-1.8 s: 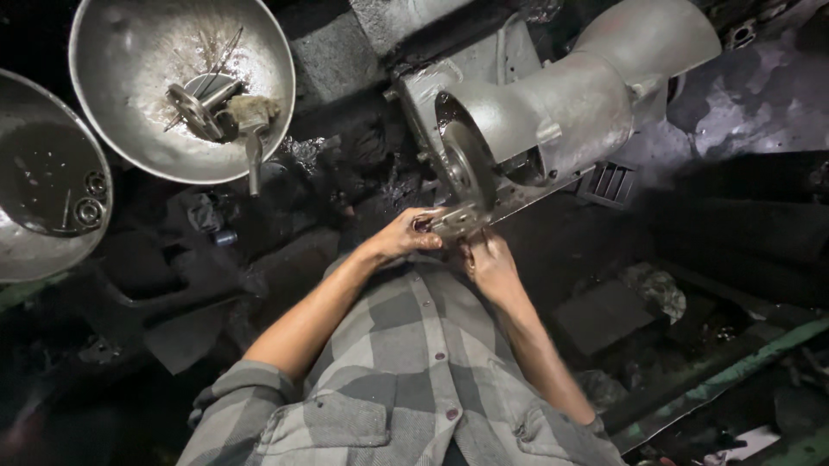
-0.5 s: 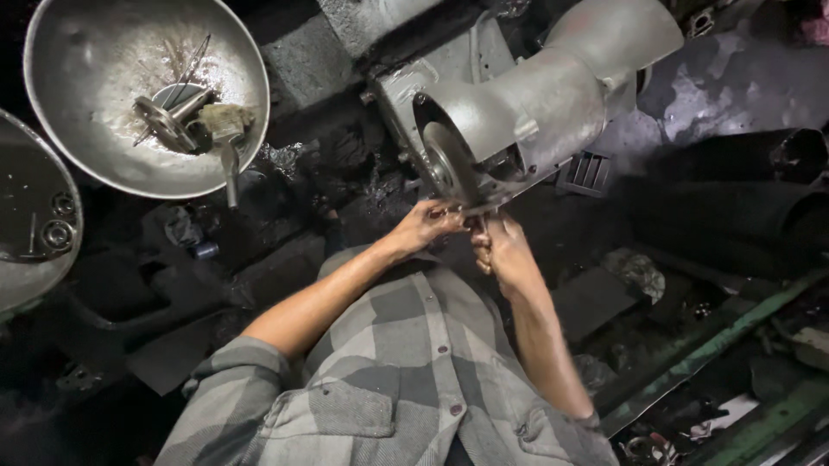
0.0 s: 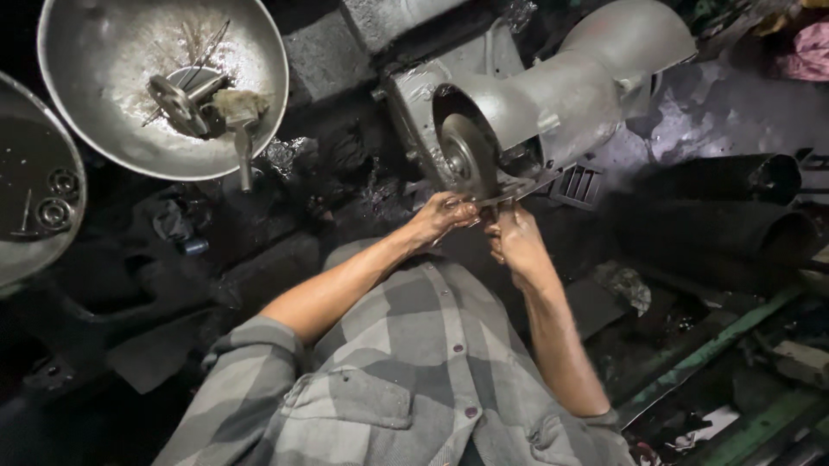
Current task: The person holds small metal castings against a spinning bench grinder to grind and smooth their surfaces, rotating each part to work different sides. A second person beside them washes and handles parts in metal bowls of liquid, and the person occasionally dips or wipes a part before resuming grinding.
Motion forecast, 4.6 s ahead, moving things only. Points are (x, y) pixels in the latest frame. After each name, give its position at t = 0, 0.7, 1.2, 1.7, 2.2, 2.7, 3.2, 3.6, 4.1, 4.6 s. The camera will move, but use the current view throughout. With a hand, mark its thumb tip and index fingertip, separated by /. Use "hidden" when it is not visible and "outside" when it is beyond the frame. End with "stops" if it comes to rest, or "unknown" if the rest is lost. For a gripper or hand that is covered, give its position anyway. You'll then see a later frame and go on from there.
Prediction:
round metal crank disc with shaft: (494, 201) (492, 197) (494, 195) (497, 193) (490, 196) (478, 197) (446, 208) (457, 229) (452, 206) (465, 204)
left hand: (474, 207)/(480, 201) (476, 201)/(488, 194) (478, 197)/(490, 191) (482, 193)/(490, 197) (475, 195)/(493, 187) (462, 194)/(480, 190) (438, 216)/(449, 203) (436, 254)/(437, 212) (436, 213)/(440, 201) (452, 213)/(455, 203)
right hand: (504, 201)/(490, 213) (503, 199)/(490, 212) (504, 205)/(498, 200) (505, 215)/(502, 199) (503, 208)/(497, 198) (486, 194)/(472, 201) (460, 217)/(453, 216) (464, 240)/(448, 239) (463, 205)/(449, 219) (479, 202)/(466, 214)

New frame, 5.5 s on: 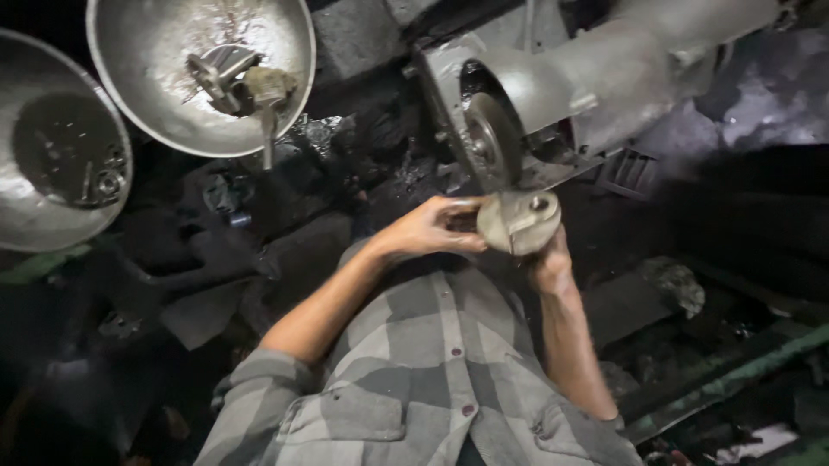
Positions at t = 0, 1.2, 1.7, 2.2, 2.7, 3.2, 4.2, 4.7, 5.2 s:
round metal crank disc with shaft: (518, 221) (541, 195) (517, 182) (526, 183) (495, 213) (494, 197) (487, 204) stops
left hand: (486, 243)/(502, 208) (507, 192)/(516, 184) (491, 180)/(502, 174) (502, 181)/(513, 175) (457, 212)/(464, 194) (479, 188)/(483, 192) (469, 202)/(475, 202) (471, 213)/(487, 194) (464, 211)/(483, 198)
right hand: (534, 218)/(518, 212) (532, 217)/(530, 200) (521, 190)/(518, 166) (528, 196)/(520, 181) (501, 230)/(490, 199) (517, 196)/(482, 176) (512, 204)/(469, 186) (511, 220)/(479, 192) (512, 222)/(476, 193)

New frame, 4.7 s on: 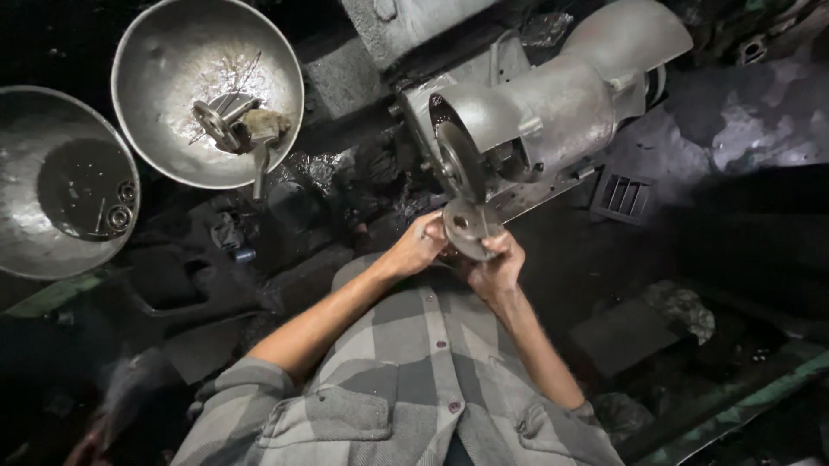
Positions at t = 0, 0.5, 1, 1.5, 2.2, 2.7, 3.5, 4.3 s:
round metal crank disc with shaft: (473, 229) (473, 231) (466, 218) (496, 276) (454, 211) (453, 204) (472, 222) (447, 216)
left hand: (454, 236)/(471, 219) (446, 234)/(467, 222) (453, 210)/(459, 218) (447, 284)/(500, 236) (444, 234)/(451, 210) (444, 213)/(448, 216) (469, 234)/(467, 219) (446, 226)/(443, 208)
right hand: (495, 243)/(465, 218) (495, 243)/(461, 218) (487, 221)/(451, 204) (514, 285)/(483, 242) (480, 222)/(452, 226) (470, 206)/(461, 233) (491, 229)/(480, 245) (471, 219)/(460, 240)

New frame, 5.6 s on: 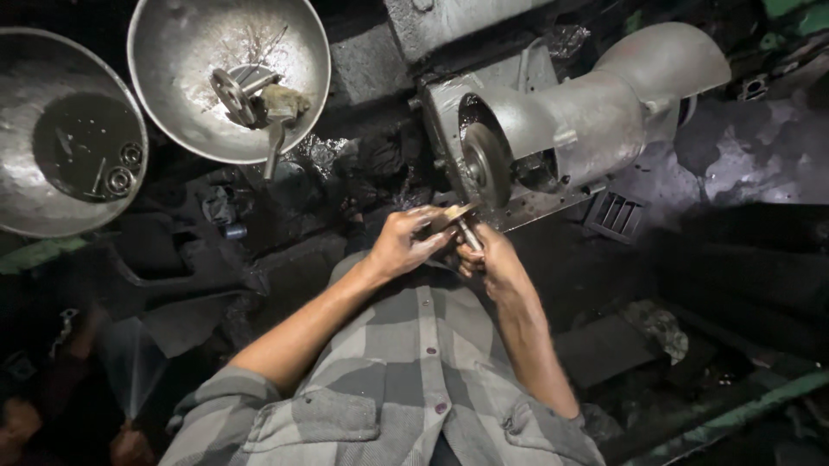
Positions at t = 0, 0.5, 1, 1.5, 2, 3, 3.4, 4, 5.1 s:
round metal crank disc with shaft: (452, 216) (453, 211) (464, 221) (453, 222) (456, 221) (473, 233) (465, 223) (469, 225) (462, 220)
left hand: (449, 236)/(450, 214) (459, 221)/(452, 208) (465, 233)/(465, 216) (447, 238)/(450, 226) (462, 229)/(460, 219) (461, 252)/(473, 219) (456, 243)/(461, 218) (476, 232)/(473, 224) (452, 241)/(457, 223)
right hand: (477, 221)/(467, 244) (473, 223)/(461, 237) (478, 236)/(467, 251) (467, 236)/(456, 252) (476, 232)/(462, 249) (481, 251)/(477, 255) (473, 253)/(473, 243) (480, 245)/(476, 256) (476, 235)/(461, 254)

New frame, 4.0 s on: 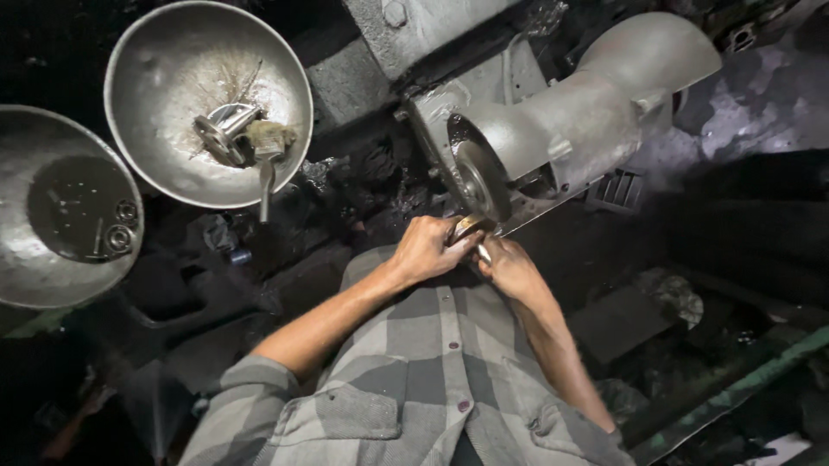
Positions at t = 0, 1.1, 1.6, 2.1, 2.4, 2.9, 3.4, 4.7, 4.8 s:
left hand: (478, 238)/(474, 230) (455, 249)/(458, 230) (462, 240)/(467, 218) (466, 233)/(467, 216) (469, 227)/(468, 219) (476, 231)/(473, 225) (452, 258)/(457, 235) (466, 226)/(456, 226) (467, 226)/(457, 225)
right hand: (484, 246)/(481, 258) (478, 237)/(466, 258) (484, 233)/(472, 254) (483, 229)/(476, 253) (483, 231)/(475, 250) (484, 240)/(479, 252) (483, 242)/(469, 263) (482, 230)/(471, 244) (482, 230)/(472, 244)

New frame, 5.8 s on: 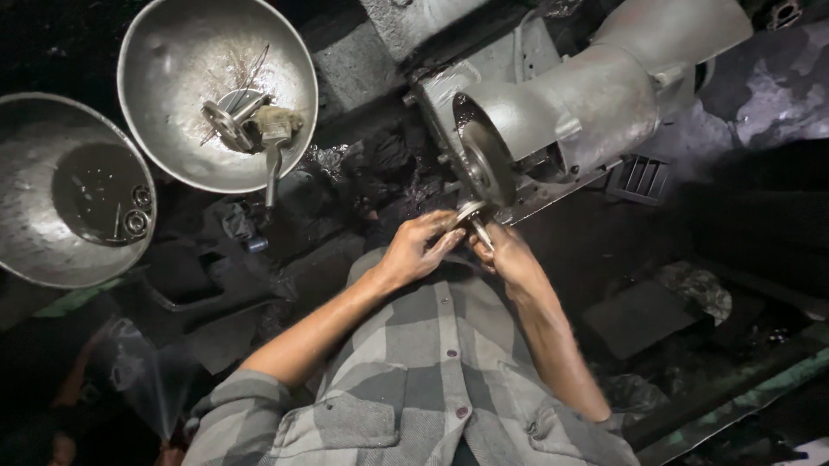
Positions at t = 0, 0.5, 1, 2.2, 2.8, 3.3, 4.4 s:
left hand: (460, 236)/(463, 221) (467, 223)/(466, 211) (477, 217)/(474, 210) (468, 225)/(470, 209) (470, 221)/(469, 203) (483, 209)/(464, 211) (464, 232)/(457, 219)
right hand: (489, 224)/(475, 245) (492, 219)/(478, 238) (497, 217)/(487, 236) (495, 226)/(489, 240) (490, 219)/(481, 232) (493, 219)/(487, 226) (487, 223)/(483, 239)

